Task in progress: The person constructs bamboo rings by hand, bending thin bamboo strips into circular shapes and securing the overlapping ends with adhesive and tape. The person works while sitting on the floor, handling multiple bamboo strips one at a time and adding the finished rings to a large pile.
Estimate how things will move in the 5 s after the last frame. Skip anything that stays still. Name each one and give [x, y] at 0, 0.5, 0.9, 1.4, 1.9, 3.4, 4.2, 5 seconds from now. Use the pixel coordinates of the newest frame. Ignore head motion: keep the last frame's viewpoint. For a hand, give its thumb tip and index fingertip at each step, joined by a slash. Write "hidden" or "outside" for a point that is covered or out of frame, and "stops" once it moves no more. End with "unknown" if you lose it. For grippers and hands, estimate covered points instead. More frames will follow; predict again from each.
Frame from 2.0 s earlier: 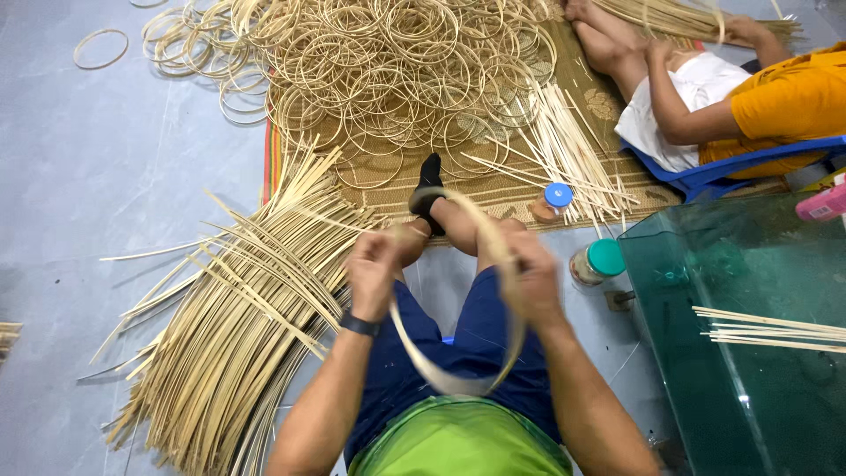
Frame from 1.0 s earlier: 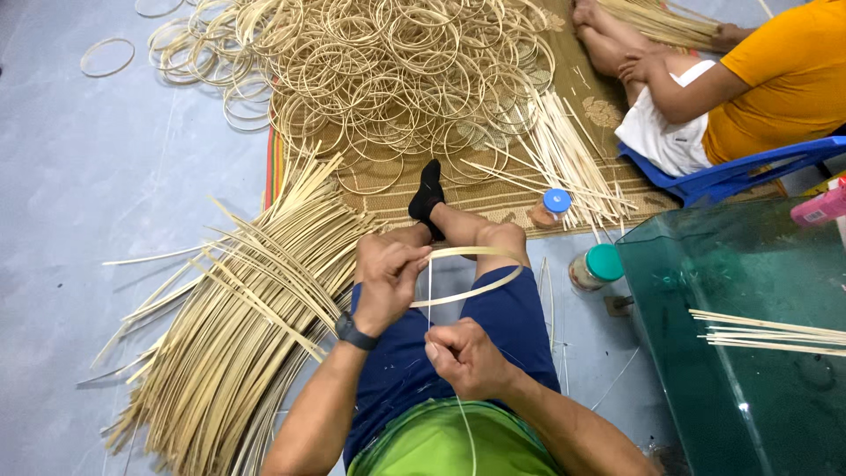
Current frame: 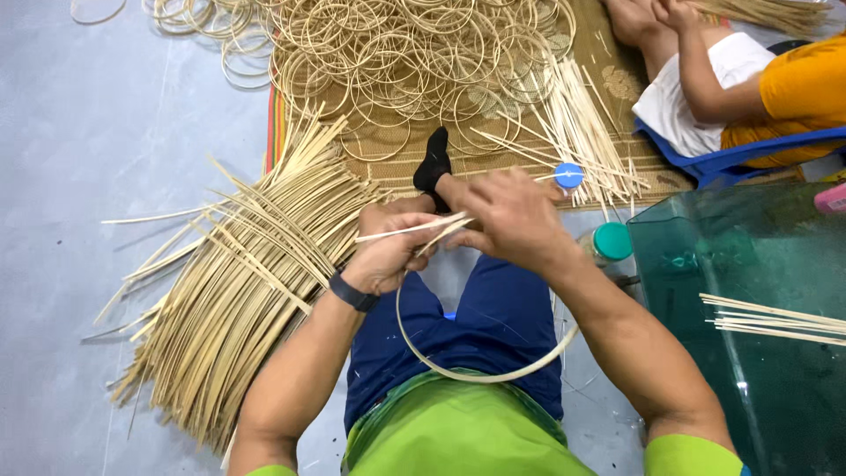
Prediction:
bamboo strip ring: [486, 297] [481, 303] [473, 270] [472, 226] [470, 166] hidden hidden hidden
flat bamboo strip bent into a ring: hidden hidden hidden hidden hidden hidden [230, 270] [554, 264]
thin white binding strip: [443, 222] [452, 225] [493, 253] [542, 286] [526, 286] [512, 251] [560, 269] [667, 251]
left hand: [438, 219]/[447, 223] [450, 177]/[447, 241] [420, 193]/[425, 227] [390, 159]/[394, 186] [359, 169]/[378, 190] [328, 301]/[306, 313] [291, 292]/[289, 297] [319, 316]/[319, 317]
right hand: [450, 247]/[452, 184] [438, 242]/[462, 218] [503, 200]/[504, 193] [575, 177]/[542, 186] [590, 171]/[561, 191] [501, 239]/[502, 238] [500, 248]/[504, 250] [728, 235]/[766, 222]

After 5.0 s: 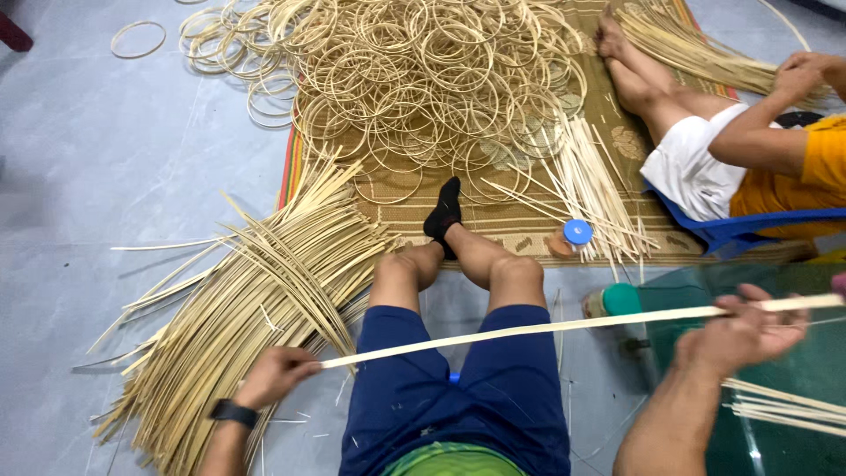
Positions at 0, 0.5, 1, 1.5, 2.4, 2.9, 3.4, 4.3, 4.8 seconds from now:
flat bamboo strip bent into a ring: [568, 325] [497, 358] [470, 380] [467, 362] [485, 255] [506, 217] [503, 224] [516, 278] [468, 255]
thin white binding strip: [687, 322] [802, 317] [658, 343] [508, 370] [568, 291] [549, 280] [520, 298] [485, 284] [440, 246]
left hand: [323, 364]/[323, 364] [228, 301]/[238, 302] [368, 285]/[363, 308] [421, 301]/[427, 312] [440, 268]/[453, 278] [464, 278]/[474, 266] [461, 273]/[470, 262] [489, 317]/[499, 312] [449, 290]/[458, 290]
right hand: [748, 305]/[788, 296] [701, 281]/[721, 263] [553, 317]/[544, 295] [541, 347]/[513, 338] [593, 319]/[576, 312] [570, 321]/[567, 313] [540, 319]/[543, 313] [493, 268]/[501, 270] [468, 298]/[470, 299]

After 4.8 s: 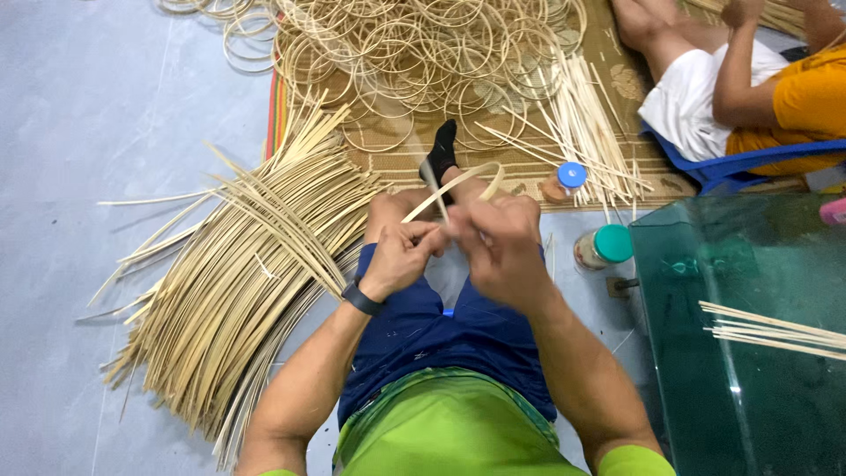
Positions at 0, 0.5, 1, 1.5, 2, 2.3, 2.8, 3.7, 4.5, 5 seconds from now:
flat bamboo strip bent into a ring: [456, 198] [534, 232] [451, 206] [529, 272] [456, 180] [562, 260] [449, 189] [536, 234] [526, 309] [495, 337]
thin white binding strip: [426, 178] [477, 259] [385, 254] [453, 269] [453, 325] [472, 336] [504, 355] [604, 259] [505, 231] [484, 143]
left hand: [437, 234]/[446, 235] [483, 283]/[494, 284] [451, 254]/[459, 248] [490, 314]/[499, 317] [446, 243]/[458, 241] [499, 320]/[511, 323] [441, 249]/[446, 252] [466, 237]/[467, 212] [454, 245]/[455, 238] [460, 244]/[463, 237]
right hand: [454, 230]/[457, 232] [475, 207]/[473, 217] [463, 261]/[461, 254] [454, 241]/[451, 251] [471, 282]/[465, 278] [471, 259]/[471, 265] [471, 285]/[457, 283] [479, 239]/[472, 234] [464, 240]/[463, 234] [474, 213]/[474, 210]

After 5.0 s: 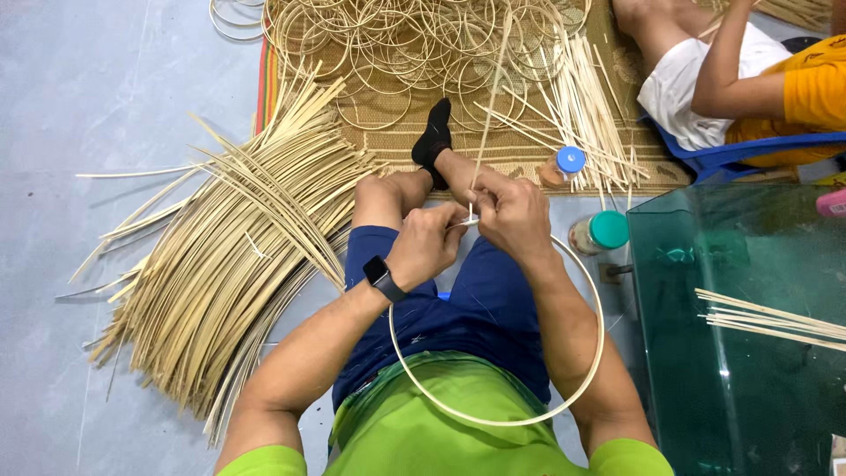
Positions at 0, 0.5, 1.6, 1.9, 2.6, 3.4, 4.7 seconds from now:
flat bamboo strip bent into a ring: [496, 321] [497, 313] [436, 306] [438, 282] [480, 237] [527, 287] [481, 296]
thin white binding strip: [489, 119] [448, 168] [406, 190] [388, 159] [453, 290] [520, 137] [523, 198]
left hand: [461, 226]/[465, 219] [460, 217]/[462, 214] [475, 220]/[465, 234] [450, 197]/[442, 208] [444, 210]/[451, 199] [463, 228]/[459, 232] [416, 174]/[420, 237]
right hand: [476, 193]/[476, 190] [474, 197]/[478, 194] [481, 228]/[486, 228] [503, 229]/[496, 223] [452, 247]/[462, 264] [515, 155]/[511, 156] [432, 234]/[457, 228]

